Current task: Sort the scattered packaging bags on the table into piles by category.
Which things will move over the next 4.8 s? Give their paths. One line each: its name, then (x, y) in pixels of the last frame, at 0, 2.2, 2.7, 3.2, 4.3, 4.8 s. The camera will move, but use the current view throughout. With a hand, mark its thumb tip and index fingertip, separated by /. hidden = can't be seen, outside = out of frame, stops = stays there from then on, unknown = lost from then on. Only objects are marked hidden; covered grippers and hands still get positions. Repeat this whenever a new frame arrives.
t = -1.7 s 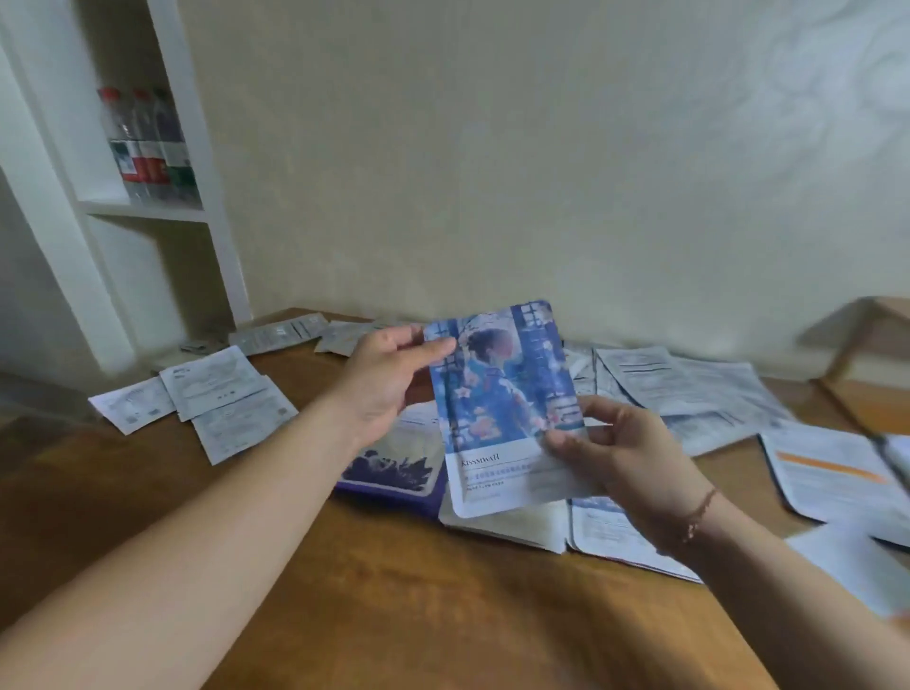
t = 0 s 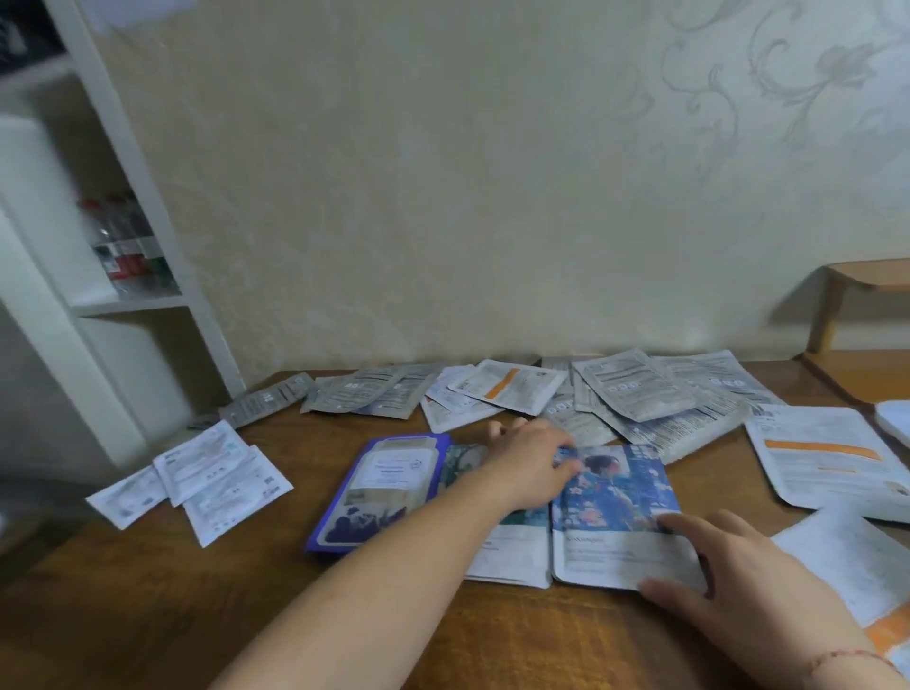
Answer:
orange illustrated mask packet: (506, 384) (506, 384) (486, 391) (505, 337) (194, 521) (205, 532)
left hand: (581, 455)/(576, 440) (437, 407)/(445, 394) (457, 415)/(472, 398) (454, 331)/(460, 344) (201, 505)/(208, 473) (240, 581)/(237, 495)
right hand: (619, 580)/(634, 499) (661, 523)/(668, 515) unknown

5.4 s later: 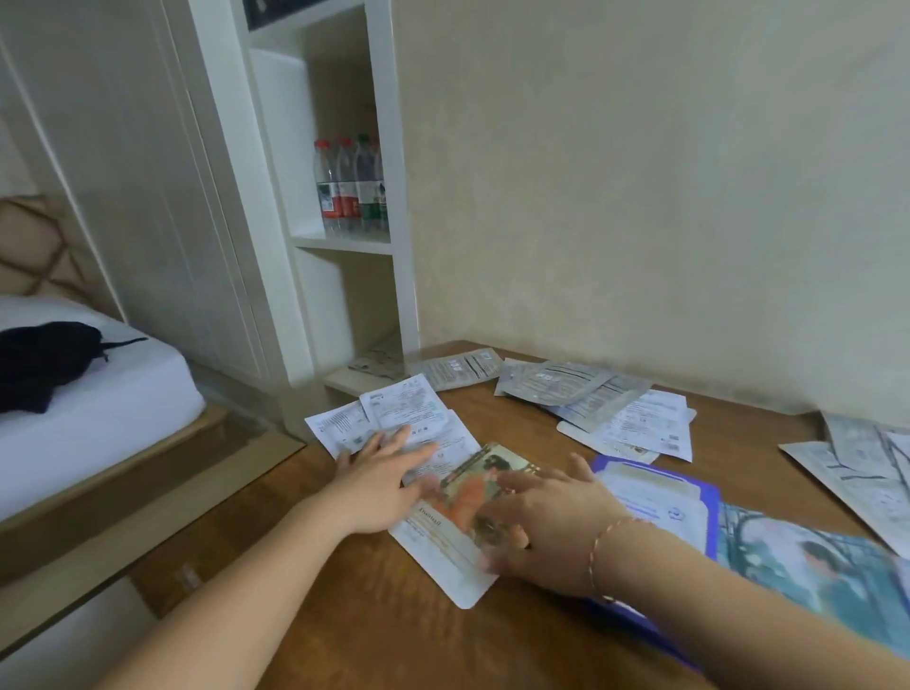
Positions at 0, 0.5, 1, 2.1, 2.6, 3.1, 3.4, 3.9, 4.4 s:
orange illustrated mask packet: (466, 524) (500, 508) (501, 492) (500, 479) stops
left hand: (435, 470)/(440, 439) (462, 462)/(468, 422) (487, 531)/(510, 475) (613, 621)/(587, 499) outside/(776, 639) outside outside unknown
right hand: (478, 553)/(469, 503) (515, 514)/(530, 490) outside/(909, 516) (749, 548)/(751, 498) (768, 552)/(776, 516) outside outside unknown

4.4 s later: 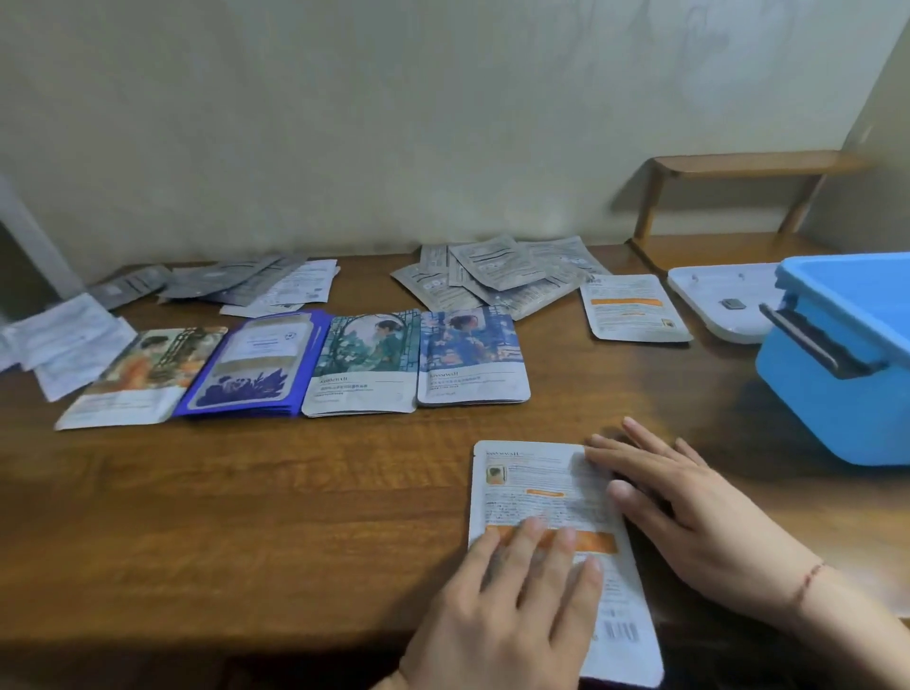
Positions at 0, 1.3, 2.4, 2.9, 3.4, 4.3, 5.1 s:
orange illustrated mask packet: (557, 548) (40, 354) hidden hidden (129, 383) hidden hidden
orange illustrated mask packet: (633, 307) hidden (645, 306) (599, 443) (589, 530) (149, 342) (146, 389)
left hand: (571, 583)/(581, 568) (118, 399)/(95, 363) (450, 332)/(434, 298) (527, 440)/(605, 398) (523, 615)/(602, 492) (69, 385)/(48, 352) (125, 426)/(94, 397)
right hand: (615, 483)/(574, 446) (155, 334)/(171, 318) (550, 316)/(574, 297) (584, 528)/(588, 498) (636, 638)/(588, 561) (182, 268)/(181, 262) (171, 333)/(206, 341)

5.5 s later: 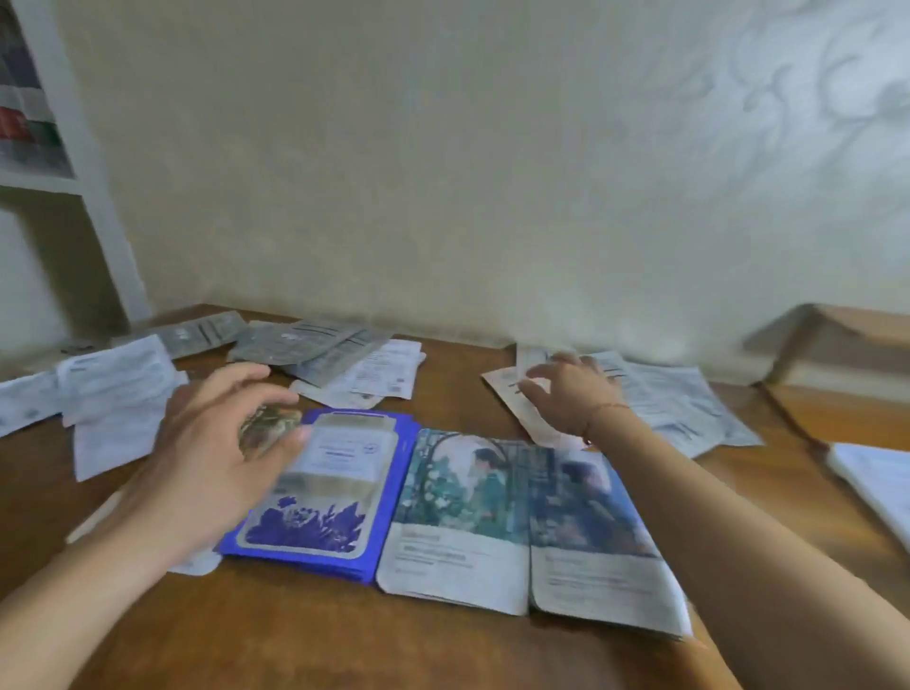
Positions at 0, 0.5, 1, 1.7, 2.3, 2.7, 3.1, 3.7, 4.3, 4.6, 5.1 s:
orange illustrated mask packet: hidden hidden hidden hidden hidden hidden (360, 337) (360, 337) (380, 329) (344, 294) (200, 355)
white sachet with teal label: (384, 368) (384, 368) (384, 368) (384, 368) (384, 368) (380, 368) (459, 348) (484, 351) (478, 371) stops
silver foil packet: (633, 398) (689, 426) (791, 498) (767, 475) stops
silver foil packet: hidden (790, 488) (715, 542) stops
silver foil packet: (523, 398) (514, 381) (493, 381) (489, 409) (461, 399) (451, 421) (483, 413) stops
silver foil packet: hidden (621, 413) (609, 423) (585, 432) (626, 434) stops
silver foil packet: (567, 369) (567, 369) (567, 369) (598, 379) (607, 383) stops
silver foil packet: (341, 356) (341, 356) (341, 356) (341, 356) (363, 340) (331, 352) (320, 371) (369, 369) (343, 345) stops
silver foil packet: (289, 341) (289, 341) (289, 341) (289, 341) (290, 340) (270, 336) (276, 341) (309, 340) (223, 355) stops
left hand: (315, 427)/(300, 407) (609, 425)/(603, 385) (572, 448)/(584, 395) (490, 426)/(493, 370) (367, 368)/(362, 329) (329, 385)/(290, 342) (302, 401)/(282, 368) (304, 360)/(302, 326) (352, 386)/(354, 340) (365, 363)/(356, 326) (181, 408)/(174, 337)
right hand: (522, 383)/(523, 379) (668, 469)/(662, 435) (655, 411)/(665, 395) (590, 387)/(610, 389) (557, 388)/(527, 368) (377, 382)/(388, 388) (349, 361)/(347, 342) (398, 387)/(409, 319) (433, 385)/(447, 392) (395, 282)/(388, 289) (309, 275)/(304, 271)

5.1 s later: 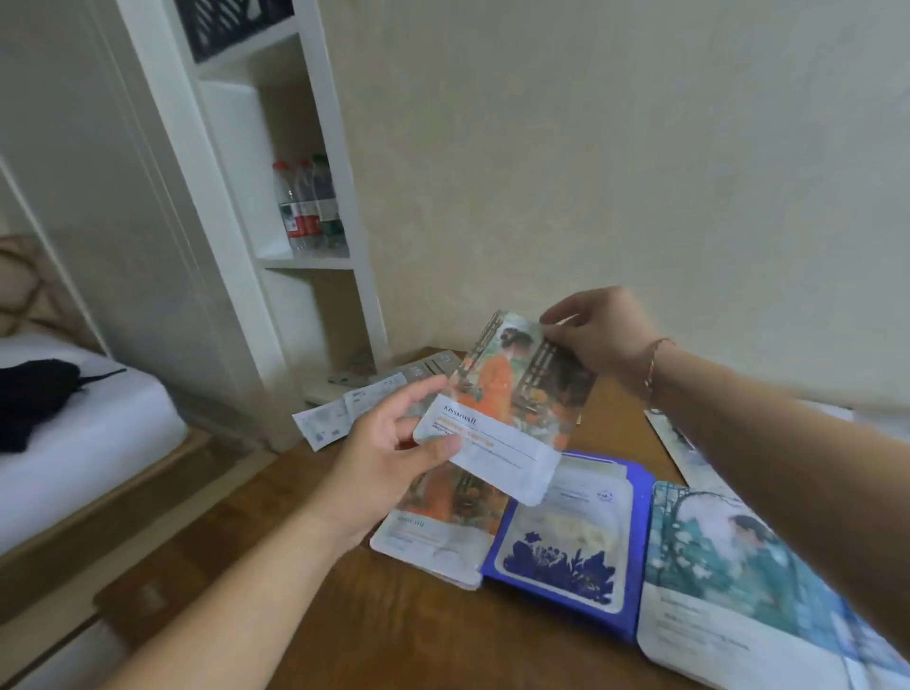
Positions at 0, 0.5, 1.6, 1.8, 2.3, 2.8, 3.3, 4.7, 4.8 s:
orange illustrated mask packet: (505, 407) (438, 506) (456, 489) stops
white sachet with teal label: (711, 419) (711, 419) (711, 419) (711, 419) (711, 419) (717, 416) (707, 390) (381, 653) (392, 652)
left hand: (462, 444)/(451, 383) (420, 570)/(408, 491) (552, 504)/(531, 464) (754, 580)/(734, 516) outside (765, 462)/(724, 413) (683, 395)/(699, 391) outside/(347, 643) outside/(377, 653)
right hand: (544, 325)/(540, 322) (481, 427)/(476, 427) (707, 453)/(709, 427) outside outside outside outside (399, 601)/(402, 554) (412, 592)/(411, 547)

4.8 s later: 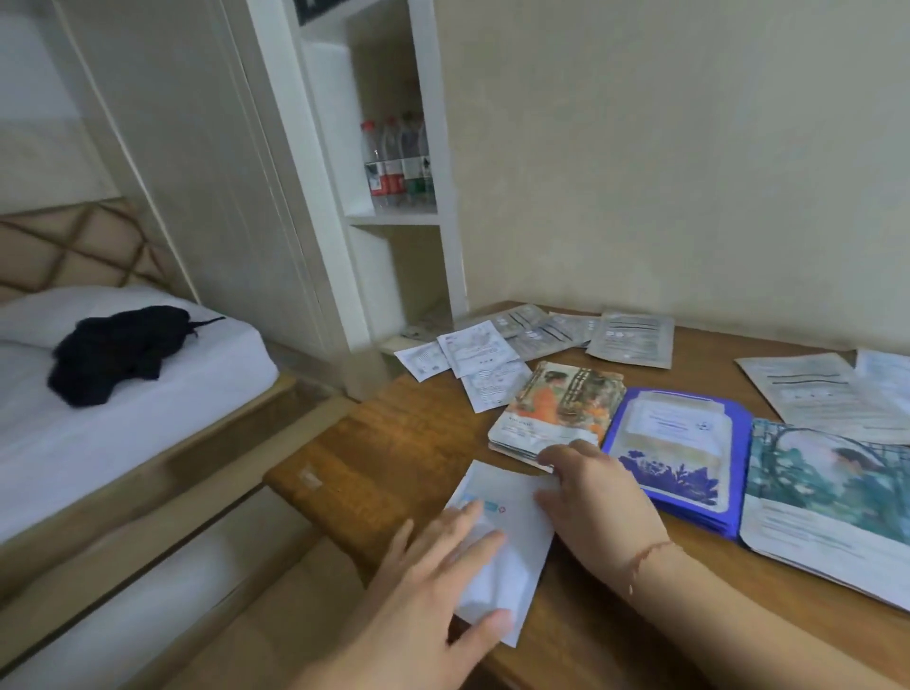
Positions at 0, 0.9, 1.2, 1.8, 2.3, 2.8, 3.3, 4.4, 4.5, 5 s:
white sachet with teal label: (498, 545) (513, 527) (513, 527) (513, 527) (513, 527) (513, 527) hidden hidden hidden hidden
white sachet with teal label: (422, 360) (424, 362) (426, 364) (377, 444) (395, 469) (491, 478) (505, 530) (492, 537) stops
left hand: (515, 602)/(513, 522) (417, 353)/(395, 353) (420, 362)/(411, 367) (340, 458)/(341, 436) (340, 485)/(343, 461) (444, 515)/(468, 490) (499, 602)/(491, 550) (538, 457)/(504, 384) (540, 462)/(513, 386) (535, 465)/(518, 394)
right hand: (535, 483)/(530, 451) (518, 414)/(512, 407) (505, 394)/(500, 393) (427, 395)/(433, 370) (434, 410)/(442, 423) (491, 426)/(485, 425) (504, 463)/(493, 442) (552, 378)/(570, 365) (551, 381)/(569, 375) (553, 379)/(571, 373)

